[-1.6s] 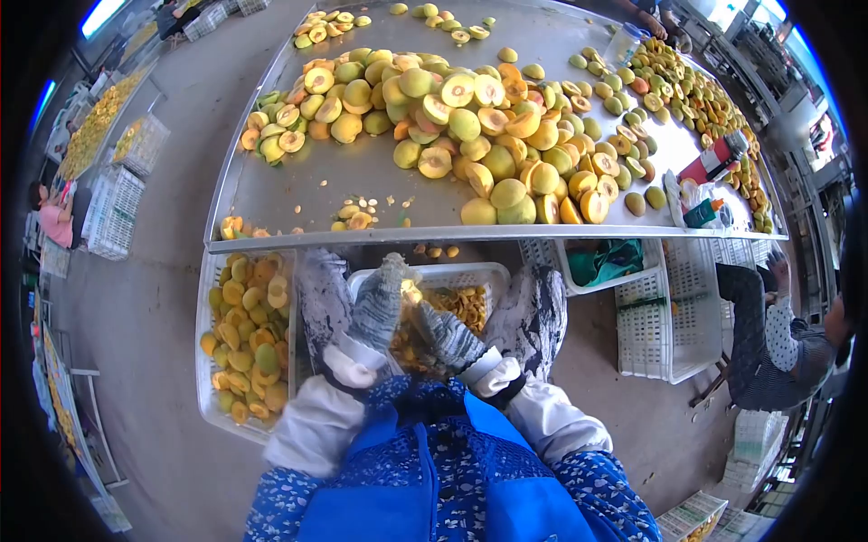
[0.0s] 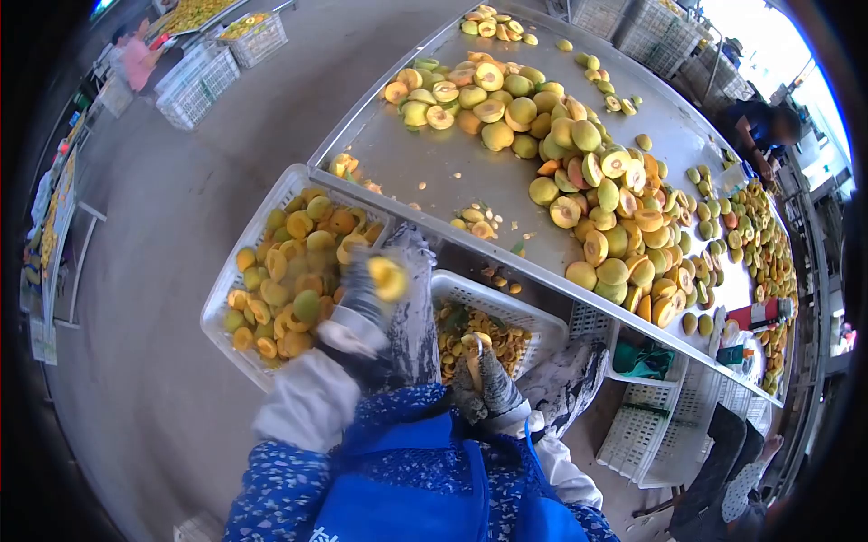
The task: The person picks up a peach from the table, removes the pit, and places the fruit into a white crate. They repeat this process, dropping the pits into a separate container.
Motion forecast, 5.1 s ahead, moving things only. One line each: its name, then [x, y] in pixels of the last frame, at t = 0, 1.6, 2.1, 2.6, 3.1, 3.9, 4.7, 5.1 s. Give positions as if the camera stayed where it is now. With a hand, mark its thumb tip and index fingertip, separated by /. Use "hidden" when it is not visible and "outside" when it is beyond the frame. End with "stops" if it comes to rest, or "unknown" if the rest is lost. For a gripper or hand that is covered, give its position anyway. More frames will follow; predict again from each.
yellow peach half: [566, 213] [563, 242] [522, 273] [510, 293] [520, 312] hidden hidden hidden
metal pitting tool: [473, 358] [521, 344] [538, 305] [509, 312] hidden hidden hidden hidden
left hand: [363, 240]/[389, 256] [574, 243]/[565, 210] [515, 223]/[539, 242] [505, 277]/[506, 264] [527, 292]/[527, 298] [533, 329]/[508, 329] [417, 212]/[410, 165] [584, 151]/[615, 137]
right hand: [481, 349]/[459, 343] [524, 361]/[526, 345] [533, 331]/[536, 311] [507, 330]/[509, 305] [505, 349]/[509, 333] [491, 363]/[488, 362] [489, 371]/[487, 381] [502, 361]/[497, 363]

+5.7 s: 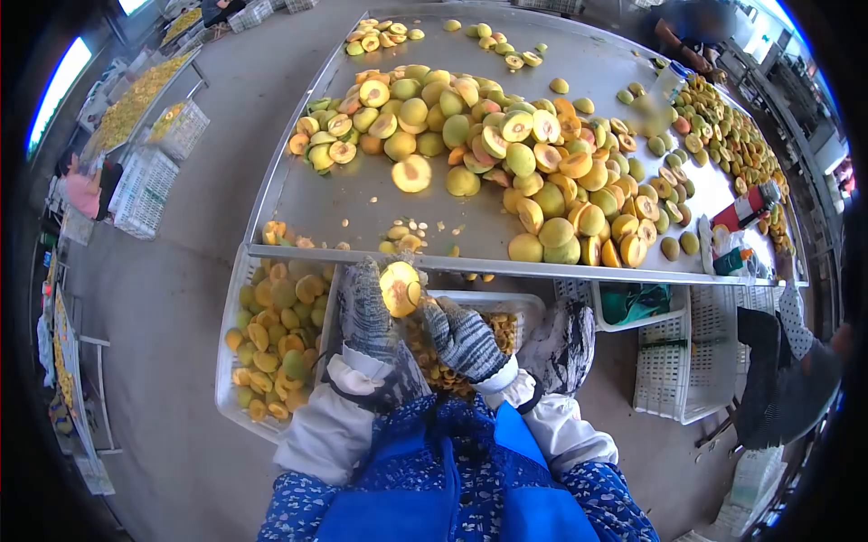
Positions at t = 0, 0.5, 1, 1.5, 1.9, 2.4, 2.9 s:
yellow peach half: [399, 289] [417, 308] [438, 314] [442, 349] [270, 289] hidden hidden
yellow peach half: [411, 173] [411, 173] [411, 173] [411, 173] [411, 173] [359, 159] [373, 203]
metal pitting tool: [422, 298] [421, 320] [440, 347] [445, 377] [463, 356] [440, 348] [450, 284]
left hand: [366, 267]/[396, 266] [398, 293]/[417, 283] [435, 302]/[439, 297] [434, 328]/[444, 327] [258, 291]/[261, 285] [371, 167]/[351, 145] [354, 189]/[373, 185]
right hand: [429, 326]/[426, 304] [428, 326]/[427, 327] [451, 341]/[429, 348] [451, 351]/[424, 358] [468, 345]/[452, 361] [441, 358]/[433, 358] [454, 297]/[447, 295]

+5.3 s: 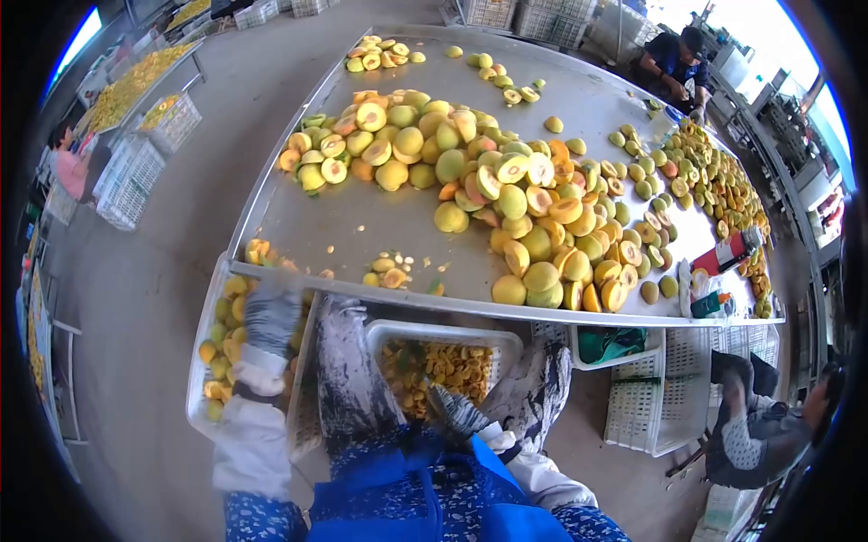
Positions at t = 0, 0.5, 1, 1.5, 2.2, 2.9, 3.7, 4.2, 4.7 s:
yellow-green peach half: [450, 217] [450, 215] [406, 297] [421, 330] [444, 355] [441, 357] hidden hidden hidden
yellow peach half: [391, 175] [391, 175] [391, 175] [391, 175] [391, 175] [391, 175] [391, 175] [394, 171] [390, 276]
metal pitting tool: [429, 388] [448, 371] [445, 333] [426, 343] [444, 372] [431, 368] [448, 393] [448, 367] [437, 327]
left hand: [302, 281]/[290, 277] [463, 222]/[442, 200] [390, 270]/[410, 273] [412, 320]/[425, 308] [444, 337]/[462, 340] [444, 350]/[456, 348] [299, 308]/[272, 289] [408, 188]/[392, 154] [367, 248]/[394, 255]
right hand: [430, 412]/[426, 381] [452, 382]/[435, 380] [450, 348]/[440, 339] [432, 348]/[426, 351] [451, 386]/[437, 367] [436, 387]/[426, 373] [450, 388]/[437, 395] [454, 398]/[448, 381] [444, 349]/[435, 336]

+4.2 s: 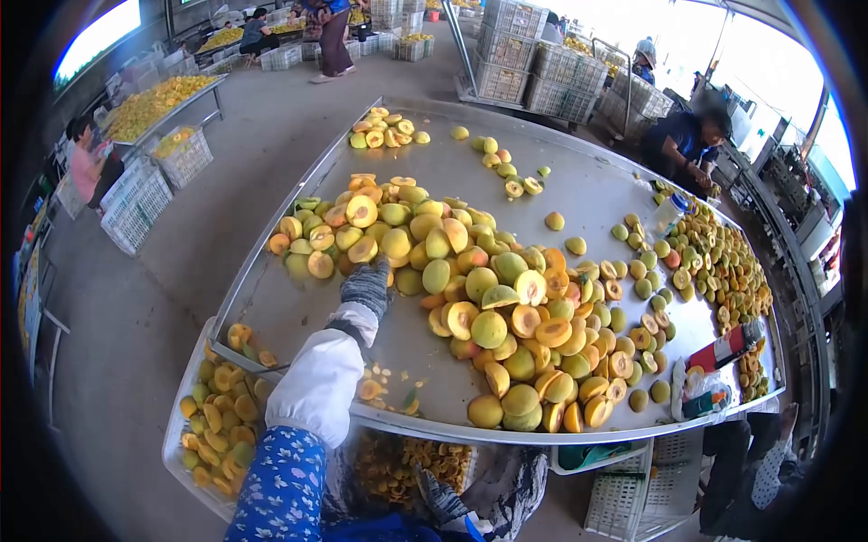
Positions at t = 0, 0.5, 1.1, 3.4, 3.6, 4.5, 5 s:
yellow peach half: [381, 274] [363, 397] [387, 465] hidden hidden hidden hidden
yellow peach half: hidden hidden hidden hidden hidden [336, 401] [388, 472]
metal pitting tool: [419, 473] [403, 452] [391, 464] [402, 493] [401, 491] [396, 479] [400, 501]
left hand: [393, 295]/[380, 256] [339, 372]/[368, 377] [366, 447]/[385, 444] [230, 401]/[221, 397] [284, 305]/[264, 290] [322, 378]/[344, 377] [370, 452]/[394, 450]
right hand: [421, 502]/[418, 485] [408, 473]/[402, 458] [390, 483]/[391, 459] [400, 502]/[396, 501] [399, 513]/[393, 508] [404, 504]/[397, 487] [404, 511]/[395, 504]

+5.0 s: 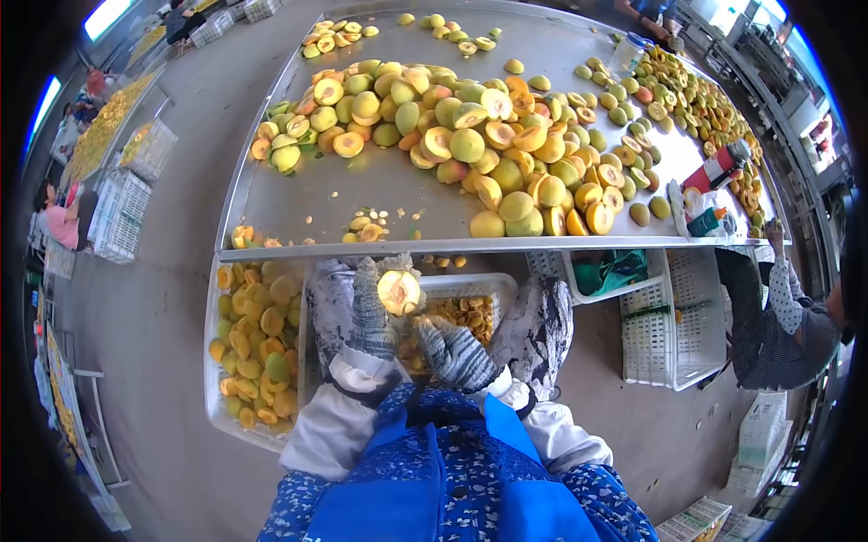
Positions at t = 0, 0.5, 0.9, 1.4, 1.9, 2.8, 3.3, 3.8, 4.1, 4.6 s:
yellow peach half: [399, 291] [405, 296] [416, 300] [436, 309] hidden hidden hidden hidden hidden hidden
yellow peach half: [349, 145] [349, 145] [349, 145] [349, 145] [349, 145] [377, 151] [381, 259] [404, 279] [406, 285] [412, 301]
metal pitting tool: [419, 322] [414, 308] [422, 315] [427, 335] [431, 350] [431, 332] [416, 281] [413, 289] [412, 297] [414, 315]
left hand: [374, 268]/[401, 268] [380, 285]/[389, 275] [393, 279]/[406, 276] [430, 286]/[438, 296] [307, 290]/[295, 279] [378, 149]/[372, 140] [371, 239]/[379, 236] [394, 271]/[397, 258] [391, 277]/[397, 265] [411, 289]/[415, 278]
right hand: [424, 331]/[415, 331] [417, 316]/[417, 317] [421, 346]/[416, 305] [441, 341]/[423, 327] [423, 373]/[419, 356] [430, 331]/[429, 334] [422, 294]/[416, 286] [417, 300]/[407, 285] [417, 304]/[406, 296] [419, 314]/[420, 316]

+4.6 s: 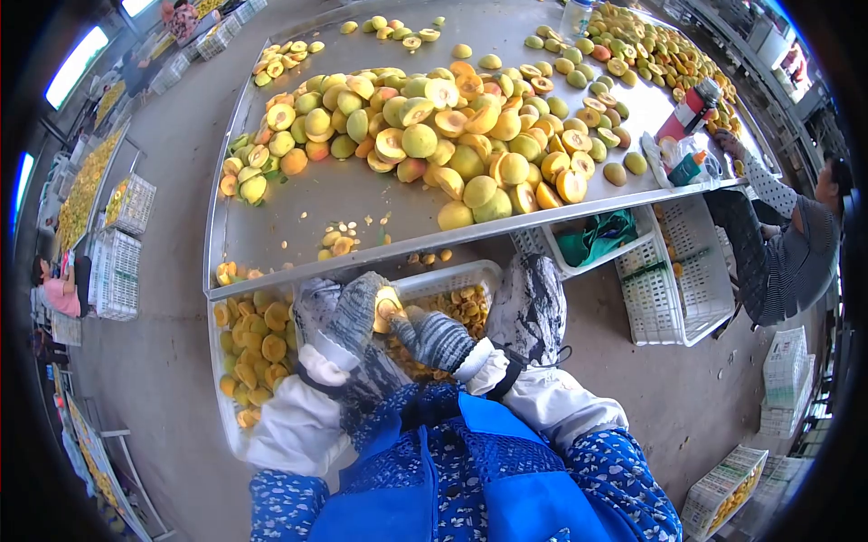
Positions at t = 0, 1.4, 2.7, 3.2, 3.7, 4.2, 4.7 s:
yellow peach half: [387, 306] [395, 310] [404, 307] [311, 321] [241, 330] hidden hidden
yellow peach half: [317, 122] [317, 122] [317, 122] [317, 122] [317, 122] [345, 204] [329, 264]
metal pitting tool: [393, 320] [400, 318] [416, 313] [412, 328] [408, 342] [393, 321] [374, 293]
left hand: [380, 295]/[382, 284] [382, 301]/[385, 296] [399, 297]/[401, 294] [408, 307]/[412, 305] [222, 326]/[224, 318] [342, 212]/[334, 180] [295, 242]/[324, 242]
right hand: [395, 318]/[401, 319] [402, 321]/[408, 329] [409, 340]/[405, 319] [423, 367]/[411, 351] [397, 336]/[402, 348] [409, 347]/[411, 358] [386, 308]/[375, 297]

